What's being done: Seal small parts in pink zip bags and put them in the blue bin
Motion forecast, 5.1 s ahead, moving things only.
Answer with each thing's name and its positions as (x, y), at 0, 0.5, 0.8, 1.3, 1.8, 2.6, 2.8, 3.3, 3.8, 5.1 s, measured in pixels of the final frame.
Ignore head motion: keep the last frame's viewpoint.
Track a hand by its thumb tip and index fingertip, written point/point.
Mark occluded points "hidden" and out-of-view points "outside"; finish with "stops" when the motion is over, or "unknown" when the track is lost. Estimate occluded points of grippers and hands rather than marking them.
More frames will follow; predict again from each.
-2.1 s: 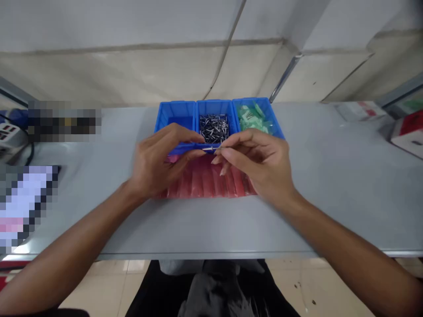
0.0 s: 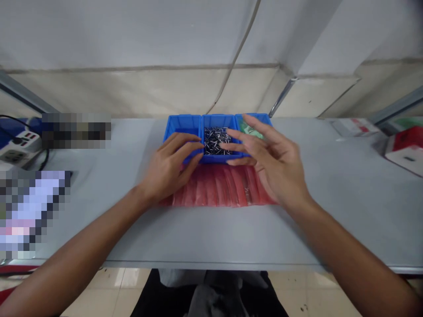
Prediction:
pink zip bag with small parts: (266, 192) (269, 187) (251, 182) (220, 146) (209, 160) (214, 148) (219, 147) (209, 155) (218, 167) (187, 139)
left hand: (200, 157)/(205, 149) (202, 161)/(212, 149) (226, 206)/(240, 174) (199, 161)/(197, 146) (177, 150)/(191, 146) (187, 156)/(190, 157) (184, 150)/(167, 169) (193, 153)/(192, 160) (161, 120)/(163, 117) (194, 147)/(195, 137)
right hand: (245, 141)/(241, 119) (266, 176)/(279, 184) (247, 173)/(260, 187) (257, 156)/(258, 145) (253, 163)/(252, 151) (264, 152)/(267, 145) (263, 148)/(264, 155) (259, 156)/(237, 163) (240, 165)/(229, 160) (258, 152)/(251, 147)

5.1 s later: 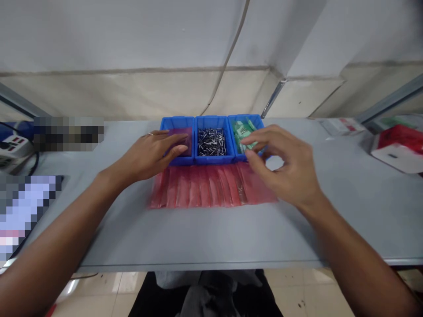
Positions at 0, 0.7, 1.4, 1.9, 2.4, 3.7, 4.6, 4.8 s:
pink zip bag with small parts: (256, 187) (257, 183) (202, 148) (200, 161) (199, 142) (198, 152) (177, 139) (177, 139)
left hand: (187, 148)/(189, 139) (187, 156)/(188, 136) (190, 168)/(187, 161) (173, 150)/(176, 148) unknown
right hand: (248, 153)/(242, 148) (254, 173)/(267, 180) (247, 153)/(250, 162) (246, 157)/(249, 152) (250, 164)/(248, 162) (230, 172)/(222, 170) (228, 170)/(218, 172) (227, 170)/(218, 173)

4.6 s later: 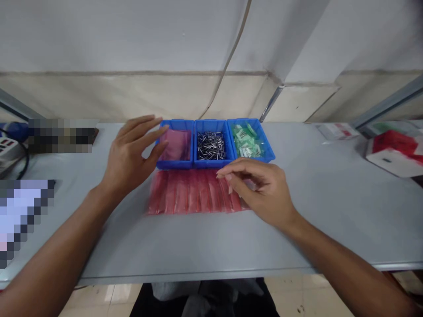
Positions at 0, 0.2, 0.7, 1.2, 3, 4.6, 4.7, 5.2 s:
pink zip bag with small parts: hidden hidden hidden (247, 192) (205, 154) (204, 147) (203, 147) (194, 169)
left hand: (169, 147)/(172, 129) (178, 160)/(183, 148) (186, 167)/(187, 151) (189, 168)/(197, 150) (175, 149)/(177, 142) (161, 158)/(149, 163) (155, 153)/(147, 149) (166, 165)/(165, 156)
right hand: (229, 175)/(220, 178) (228, 176)/(219, 178) (227, 175)/(218, 179) (234, 178)/(253, 187) (236, 167)/(244, 146) (248, 173)/(253, 160) (243, 176)/(249, 161) (222, 181)/(225, 188)

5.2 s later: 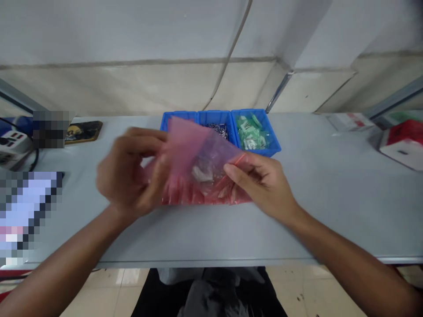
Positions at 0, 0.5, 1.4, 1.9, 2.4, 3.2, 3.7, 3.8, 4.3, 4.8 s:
pink zip bag with small parts: (197, 158) (166, 122) (182, 135) (184, 136) (183, 137) (176, 128) stops
pink zip bag with black print: (249, 191) (249, 191) (249, 191) (249, 191) (249, 191) (232, 177) (215, 144) (212, 140) (215, 139) (210, 143)
left hand: (169, 155)/(168, 145) (170, 131)/(159, 105) (181, 148)/(187, 146) (179, 142)/(193, 130) (183, 145)/(195, 137) (215, 174)/(225, 162) (197, 154)/(197, 123) (196, 156)/(191, 118) (193, 156)/(188, 147) (164, 154)/(160, 167)
right hand: (226, 172)/(228, 179) (230, 170)/(217, 172) (222, 176)/(218, 185) (225, 175)/(221, 182) (225, 176)/(230, 169) (234, 172)/(228, 156) (255, 153)/(250, 149) (253, 153)/(258, 147) (260, 148)/(266, 139) (263, 158)/(260, 153)

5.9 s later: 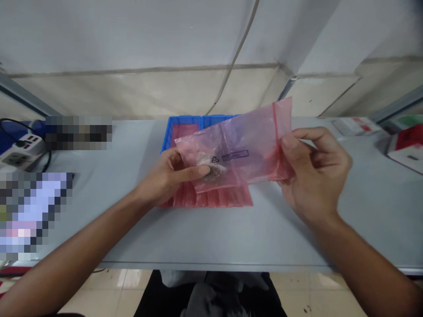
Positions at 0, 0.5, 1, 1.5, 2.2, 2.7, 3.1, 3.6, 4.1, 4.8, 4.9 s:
pink zip bag with black print: (235, 148) (227, 155) (215, 153) (181, 137) (186, 138) (189, 139) (186, 138) (183, 135) hidden hidden hidden
pink zip bag with small parts: (239, 195) (239, 195) (239, 195) (239, 195) (239, 195) (239, 195) (239, 195) (231, 182) (223, 138) (219, 152) (219, 154)
left hand: (209, 170)/(213, 158) (215, 171)/(209, 158) (208, 150)/(213, 143) (178, 141)/(181, 123) unknown
right hand: (285, 139)/(289, 142) (275, 149)/(278, 147) (238, 169)/(233, 156) (241, 169)/(231, 167) (235, 178)/(222, 181) (228, 188)/(215, 190) (222, 196)/(211, 169) (265, 186)/(247, 196) (264, 154)/(263, 133) (267, 161)/(269, 152) (268, 161)/(271, 153)

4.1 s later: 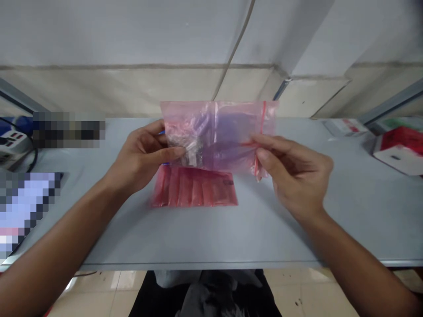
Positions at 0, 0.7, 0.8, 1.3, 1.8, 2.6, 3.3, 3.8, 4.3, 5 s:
pink zip bag with small parts: (218, 137) (213, 151) (213, 153) (210, 151) (216, 133) (220, 145) (179, 128) (182, 136) stops
row of overlapping pink zip bags: (195, 188) (195, 188) (195, 188) (195, 188) (195, 188) (195, 188) (195, 188) (195, 188) (192, 185) (209, 186)
left hand: (187, 152)/(190, 129) (174, 165)/(171, 172) (174, 171)/(164, 178) unknown
right hand: (259, 153)/(258, 132) (261, 160)/(262, 151) (262, 160)/(264, 152) (257, 160)/(264, 152) (262, 147)/(260, 148) (253, 158)/(241, 158) (236, 166)/(225, 161) (215, 197)/(203, 195) (174, 219)/(159, 193) (217, 182)/(236, 189)

